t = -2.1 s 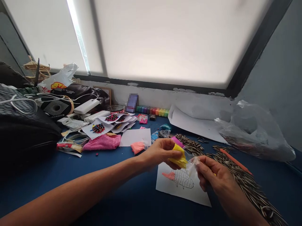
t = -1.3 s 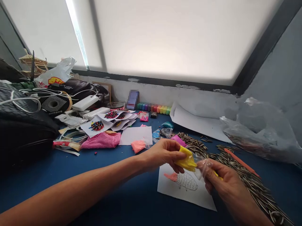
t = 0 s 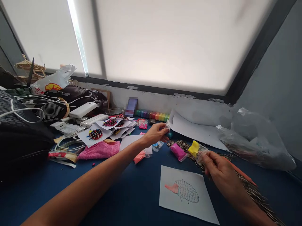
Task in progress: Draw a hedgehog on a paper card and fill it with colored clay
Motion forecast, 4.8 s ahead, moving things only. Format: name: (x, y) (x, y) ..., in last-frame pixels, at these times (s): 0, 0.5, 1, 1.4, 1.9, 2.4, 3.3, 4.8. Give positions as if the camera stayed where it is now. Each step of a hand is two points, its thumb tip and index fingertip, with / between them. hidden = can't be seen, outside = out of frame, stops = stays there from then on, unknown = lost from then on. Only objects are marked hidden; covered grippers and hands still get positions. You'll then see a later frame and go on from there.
clear bag of yellow clay: (197, 151) (189, 150) (190, 155) stops
lump of yellow clay: hidden (206, 161) (223, 160) (222, 163) (220, 167) hidden hidden (209, 166)
clear bag of dark clay: (167, 127) (177, 140) (182, 140) (193, 150) (194, 157) (188, 155) (190, 159) (189, 162)
left hand: (170, 130)/(171, 131) (179, 143)/(179, 144) (186, 142)/(186, 142) (198, 154)/(191, 153) (196, 157)/(194, 154) (191, 153)/(188, 152) (196, 152)/(190, 150) (200, 159)/(188, 157)
right hand: (200, 153)/(200, 163) (193, 153)/(194, 159) (208, 155)/(206, 153) (206, 151)/(202, 151) (198, 158)/(200, 164) (200, 156)/(195, 159) (197, 157)/(192, 159) (191, 161)/(190, 161)

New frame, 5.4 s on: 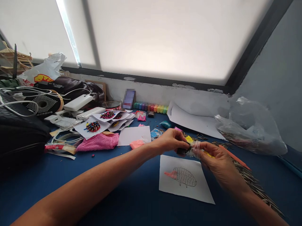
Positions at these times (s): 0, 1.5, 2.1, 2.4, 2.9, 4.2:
lump of yellow clay: (209, 154) hidden (206, 163) (204, 164) (203, 165) (200, 165)
clear bag of dark clay: (188, 150) (180, 145) (172, 174) (170, 172) (172, 172) (159, 155)
dark clay hedgehog eye: hidden (204, 137) (186, 158) (185, 157) (184, 157) (182, 160)
left hand: (192, 147)/(188, 145) (182, 139)/(185, 140) (191, 159)/(183, 172) (189, 159)/(182, 166) (189, 159)/(185, 166) (174, 144)/(166, 153)
right hand: (191, 148)/(191, 150) (207, 139)/(201, 139) (185, 161)/(186, 161) (185, 161)/(182, 158) (184, 160)/(181, 161) (181, 159)/(181, 165)

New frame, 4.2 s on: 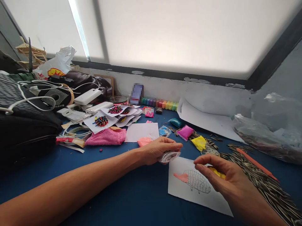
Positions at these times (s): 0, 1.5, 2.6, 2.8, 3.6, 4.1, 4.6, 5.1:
lump of yellow clay: (217, 173) (211, 182) hidden hidden hidden hidden (210, 186) (212, 187)
clear bag of dark clay: (169, 156) (169, 159) (166, 164) stops
dark clay hedgehog eye: (195, 164) (191, 173) (183, 174) stops
left hand: (187, 146)/(176, 154) (188, 156)/(183, 158) (184, 162)/(178, 163) (184, 163)/(178, 163) (184, 162)/(178, 163) (183, 162)/(178, 163) (188, 159)/(178, 163) (188, 162)/(177, 163)
right hand: (195, 163)/(193, 170) (192, 173)/(191, 178) (186, 173)/(183, 177) (187, 173)/(183, 178) (194, 180)/(181, 175) (200, 178)/(183, 169) (194, 176)/(192, 183) (197, 180)/(183, 179)

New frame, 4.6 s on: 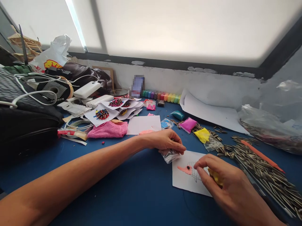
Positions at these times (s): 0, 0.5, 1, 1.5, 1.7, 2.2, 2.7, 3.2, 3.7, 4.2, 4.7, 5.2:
lump of yellow clay: (215, 177) (217, 178) (218, 180) (219, 181) (216, 194) (217, 197) (213, 192) (217, 183) (216, 179) hidden hidden hidden
clear bag of dark clay: (170, 155) (170, 156) (170, 157) (173, 150) (176, 154) (176, 168) (165, 169) (169, 172) (167, 174) (160, 170) stops
dark clay hedgehog nose: hidden hidden hidden hidden hidden hidden hidden (191, 172) (192, 168) (181, 165) (178, 166) (178, 167)
left hand: (192, 151)/(182, 155) (192, 154)/(180, 155) (193, 155)/(180, 156) (199, 146)/(184, 148) (204, 146)/(188, 153) (205, 159)/(190, 163) (189, 165)/(182, 166) (202, 166)/(192, 175) (191, 165)/(187, 172) (174, 174)/(178, 163) stops
right hand: (199, 167)/(196, 174) (201, 172)/(186, 170) (202, 175)/(186, 169) (200, 171)/(195, 178) (194, 185)/(196, 198) (195, 189)/(196, 203) (191, 186)/(190, 194) (193, 171)/(194, 179) (192, 169)/(191, 172) (185, 165)/(181, 169) (182, 167)/(179, 167) (183, 166)/(179, 170)

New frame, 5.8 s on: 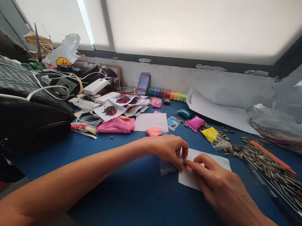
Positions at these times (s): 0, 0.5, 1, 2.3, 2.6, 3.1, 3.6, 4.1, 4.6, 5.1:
lump of yellow clay: hidden hidden hidden hidden hidden (253, 170) (249, 170) (245, 171) (241, 171) (239, 175)
clear bag of dark clay: (167, 166) (167, 167) (168, 165) (204, 149) (206, 150) (206, 147) (204, 149) (205, 154) (209, 153) (207, 156)
left hand: (182, 172)/(184, 161) (182, 172)/(184, 160) (190, 166)/(185, 159) (210, 137)/(204, 147) (216, 150)/(210, 145) (205, 161)/(209, 140) (207, 156)/(210, 146) (213, 159)/(201, 152) (225, 161)/(209, 154) (225, 159)/(203, 153)
right hand: (195, 168)/(182, 164) (198, 170)/(184, 164) (206, 163)/(198, 162) (222, 151)/(216, 160) (221, 154)/(211, 161) (220, 154)/(226, 163) (216, 156)/(204, 152) (210, 159)/(200, 153) (213, 161)/(205, 160) (211, 163)/(206, 160)

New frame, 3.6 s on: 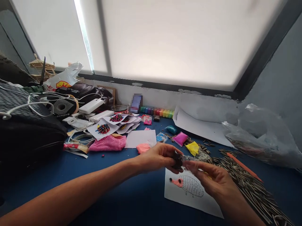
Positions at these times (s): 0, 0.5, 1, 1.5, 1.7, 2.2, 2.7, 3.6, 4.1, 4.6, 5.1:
lump of yellow clay: (214, 176) (210, 177) (207, 177) (207, 181) (207, 181) (208, 179) (210, 177) hidden hidden hidden (212, 175)
clear bag of dark clay: (182, 161) (183, 165) (184, 164) (183, 167) (182, 168) (180, 167) (166, 184) (165, 180) (158, 171) (157, 169) (156, 167)
paper card with hedgehog drawing: (191, 188) (191, 188) (191, 188) (191, 188) (191, 188) (191, 188) (191, 188) (191, 188) (190, 189) (190, 188) (184, 179)
small pinch of dark clay: hidden hidden hidden hidden hidden (203, 161) (192, 168) (187, 166) hidden hidden hidden
left hand: (183, 167)/(187, 158) (187, 169)/(181, 164) (193, 169)/(186, 165) (193, 168)/(182, 165) (194, 168)/(183, 167) (179, 165)/(183, 161) (193, 171)/(197, 176) (191, 168)/(186, 172) (180, 161)/(177, 169) (177, 160)/(174, 166) (178, 159)/(173, 161)
right hand: (190, 166)/(182, 164) (186, 169)/(180, 165) (187, 171)/(183, 171) (187, 173)/(184, 170) (188, 174)/(184, 171) (201, 161)/(198, 161) (191, 166)/(190, 162) (198, 165)/(193, 173) (207, 170)/(204, 172) (205, 171)/(205, 176) (202, 166)/(203, 173)

